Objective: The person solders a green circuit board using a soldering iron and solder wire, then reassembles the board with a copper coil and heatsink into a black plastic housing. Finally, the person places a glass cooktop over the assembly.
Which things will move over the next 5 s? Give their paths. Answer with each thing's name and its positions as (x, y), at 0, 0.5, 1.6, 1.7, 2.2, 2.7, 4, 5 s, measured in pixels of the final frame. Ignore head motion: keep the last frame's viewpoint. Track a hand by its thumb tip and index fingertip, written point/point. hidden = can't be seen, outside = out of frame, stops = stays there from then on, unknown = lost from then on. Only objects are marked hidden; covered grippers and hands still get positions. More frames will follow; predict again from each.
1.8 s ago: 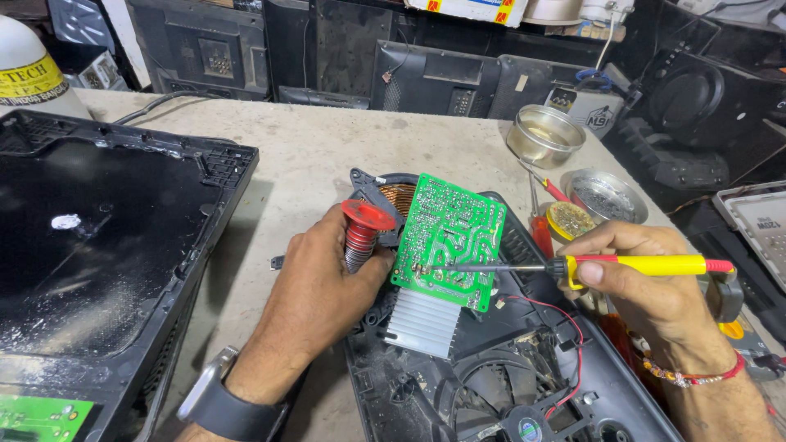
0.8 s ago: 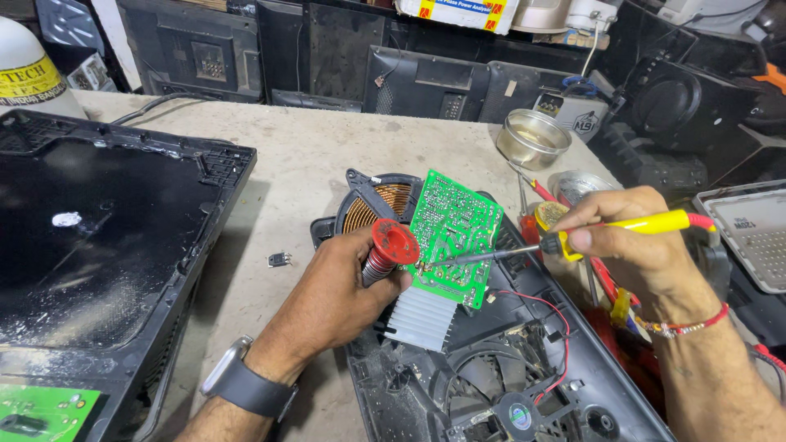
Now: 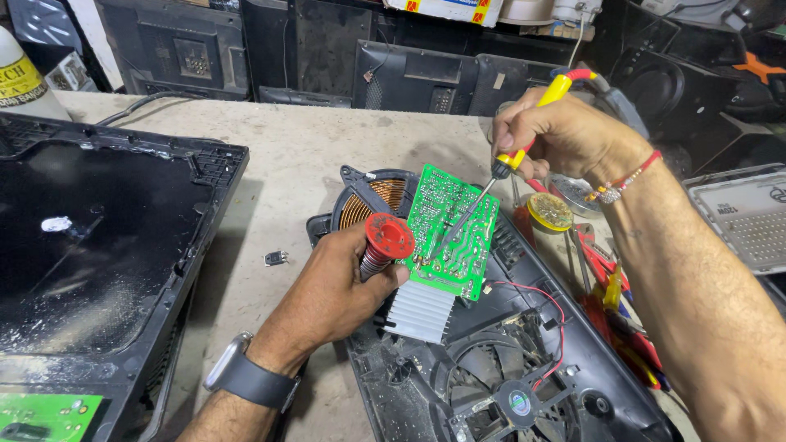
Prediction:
yellow and red soldering iron: (521, 142) (577, 225) (585, 276) (584, 277) (586, 279) (591, 274) (624, 259) (661, 228)
red spool of solder wire: (382, 248) (381, 242) (377, 244) (377, 244) (377, 245) (377, 246) (363, 247) (261, 232)
left hand: (404, 274)/(408, 242) (402, 272)/(404, 240) (399, 276)/(405, 241) (399, 276)/(405, 240) (401, 277)/(405, 244) (402, 278)/(404, 247) (389, 286)/(399, 253) (276, 259)/(222, 190)
right hand: (516, 143)/(506, 152) (566, 227)/(550, 230) (567, 282)/(558, 271) (568, 283)/(558, 272) (570, 287)/(558, 274) (578, 282)/(566, 262) (621, 263)/(599, 249) (675, 226)/(647, 234)

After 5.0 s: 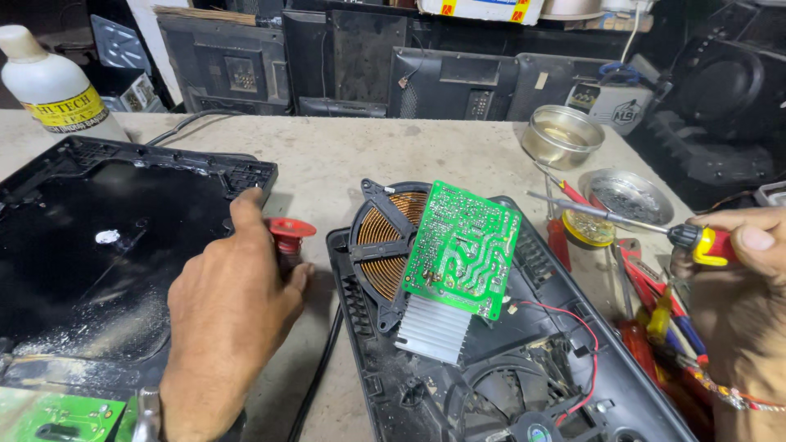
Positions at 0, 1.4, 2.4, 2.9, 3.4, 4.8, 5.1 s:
yellow and red soldering iron: (727, 244) outside hidden hidden hidden hidden hidden
red spool of solder wire: (287, 246) hidden (261, 308) stops
green and yellow circuit board with heatsink: (457, 266) (428, 258) (450, 259) (482, 265) (482, 254) (479, 234) (480, 235)
copper coil in black frame: (395, 248) (395, 248) (393, 231) (423, 238) (423, 223) (405, 186) (406, 187)
left hand: (303, 270)/(254, 204) (385, 329)/(345, 239) (376, 228)/(344, 192) (394, 223)/(376, 170) (381, 207)/(355, 156) (405, 220)/(395, 194) (405, 222)/(396, 196)
right hand: (746, 243)/(710, 250) outside (548, 235)/(540, 201) (520, 219)/(505, 181) (532, 197)/(530, 180) (547, 213)/(540, 184) (551, 212)/(538, 186)

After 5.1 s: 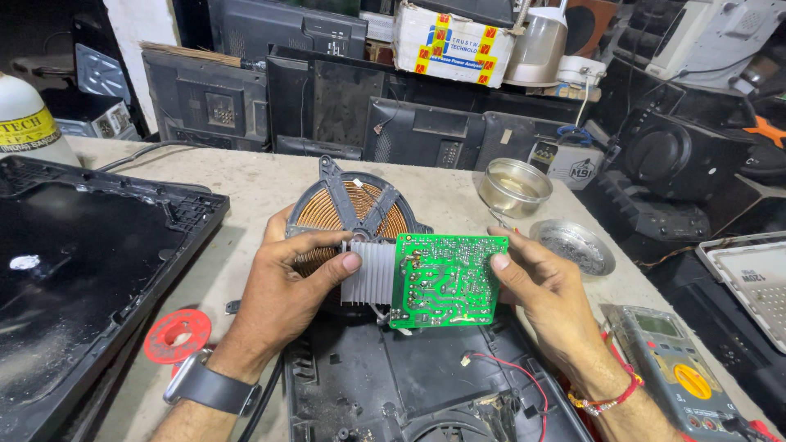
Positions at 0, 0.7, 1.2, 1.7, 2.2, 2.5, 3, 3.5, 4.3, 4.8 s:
green and yellow circuit board with heatsink: (430, 280) (428, 281) (428, 278) (427, 278) (433, 282) (437, 312) (423, 336) (417, 355) (424, 348) (417, 347)
copper coil in black frame: (356, 228) (355, 227) (354, 228) (355, 228) (361, 230) (371, 240) (383, 222) (358, 223) (413, 254) (409, 283)
left hand: (355, 264)/(349, 236) (355, 265)/(349, 238) (353, 262)/(347, 239) (352, 265)/(345, 239) (362, 273)/(356, 241) (349, 259)/(343, 188) (327, 274)/(364, 197) (297, 263)/(331, 183) (360, 286)/(389, 263) (355, 297)/(328, 313)
right hand: (499, 260)/(490, 234) (512, 256)/(493, 234) (509, 261)/(496, 238) (506, 261)/(489, 242) (492, 282)/(500, 231) (497, 292)/(508, 273) (497, 361)/(511, 329) (509, 376)/(505, 344) (490, 349)/(484, 332) (468, 358)/(473, 334)

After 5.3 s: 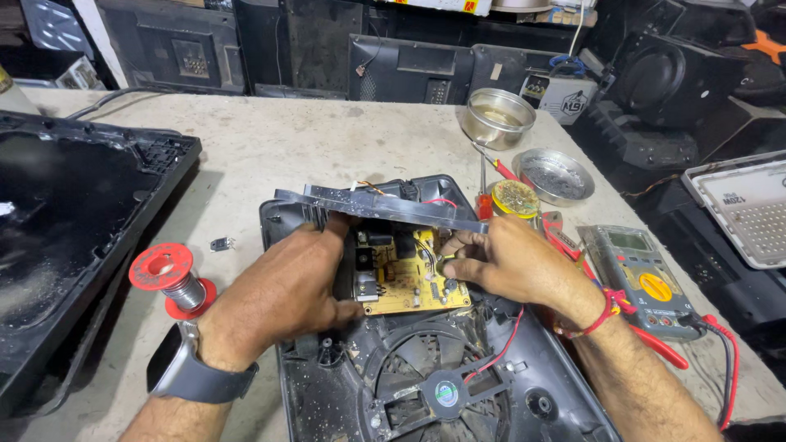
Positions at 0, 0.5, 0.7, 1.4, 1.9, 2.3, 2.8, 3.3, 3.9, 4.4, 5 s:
green and yellow circuit board with heatsink: (395, 271) (414, 280) (415, 280) (413, 284) (410, 286) (412, 291) (416, 290) (414, 280) (422, 278) (425, 283) (426, 286)
copper coil in black frame: (381, 207) (396, 201) (401, 204) (395, 208) (393, 214) (400, 224) (421, 233) (425, 226) (438, 221) (440, 230) (401, 208)
left hand: (352, 307)/(342, 231) (372, 315)/(350, 211) (380, 322)/(361, 217) (371, 320)/(353, 220) (363, 325)/(355, 230) (369, 323)/(355, 257) (363, 331)/(379, 261) (350, 319)/(353, 255) (345, 334)/(363, 252) (344, 311)/(354, 267) (367, 232)/(336, 278)
right hand: (447, 272)/(446, 258) (457, 259)/(449, 247) (459, 257)/(447, 242) (459, 262)/(451, 253) (460, 267)/(449, 260) (463, 274)/(453, 259) (470, 270)/(463, 252) (470, 265)/(461, 253) (477, 258)/(470, 243) (477, 259)/(476, 239) (473, 256)/(465, 251)

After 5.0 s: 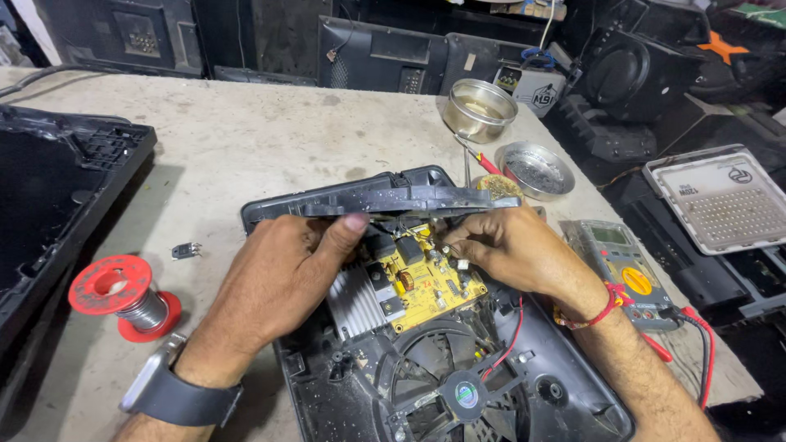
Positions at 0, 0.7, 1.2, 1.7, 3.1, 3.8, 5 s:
copper coil in black frame: (387, 203) (405, 206) (408, 210) (413, 211) (421, 235) (420, 239) (403, 260)
left hand: (351, 229)/(316, 279) (353, 226)/(321, 215) (358, 229)/(329, 210) (363, 232)/(336, 208) (361, 247)/(335, 235) (362, 244)/(338, 235) (342, 332)/(334, 273)
right hand: (458, 252)/(449, 247) (460, 272)/(450, 263) (463, 271)/(462, 257) (463, 278)/(456, 264) (454, 300)/(450, 294) (454, 298)/(452, 293) (485, 289)/(487, 263)

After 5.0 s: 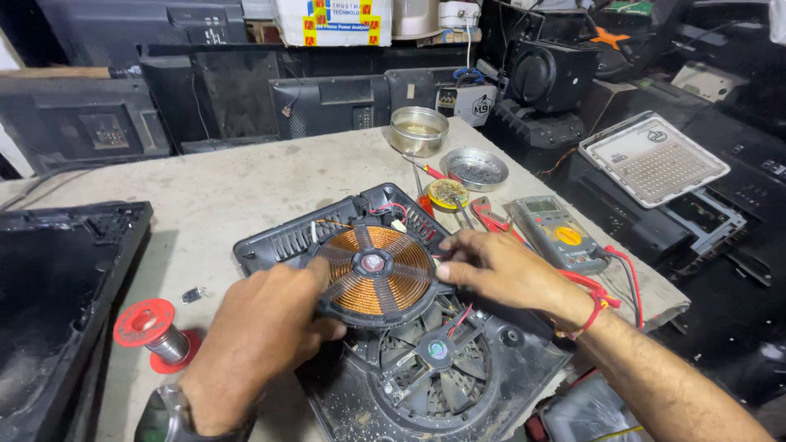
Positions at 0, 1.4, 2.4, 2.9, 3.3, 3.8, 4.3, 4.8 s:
left hand: (333, 332)/(316, 287) (309, 328)/(316, 289) (306, 325)/(332, 292) (321, 344)/(324, 307) (323, 349)/(329, 309) (335, 353)/(328, 313) (327, 344)/(317, 292) (275, 321)/(241, 266)
right hand: (444, 274)/(445, 254) (418, 241)/(420, 245) (428, 233)/(425, 239) (420, 241)/(420, 247) (406, 237)/(405, 232) (407, 235)/(398, 220) (401, 233)/(390, 218) (513, 302)/(511, 298)

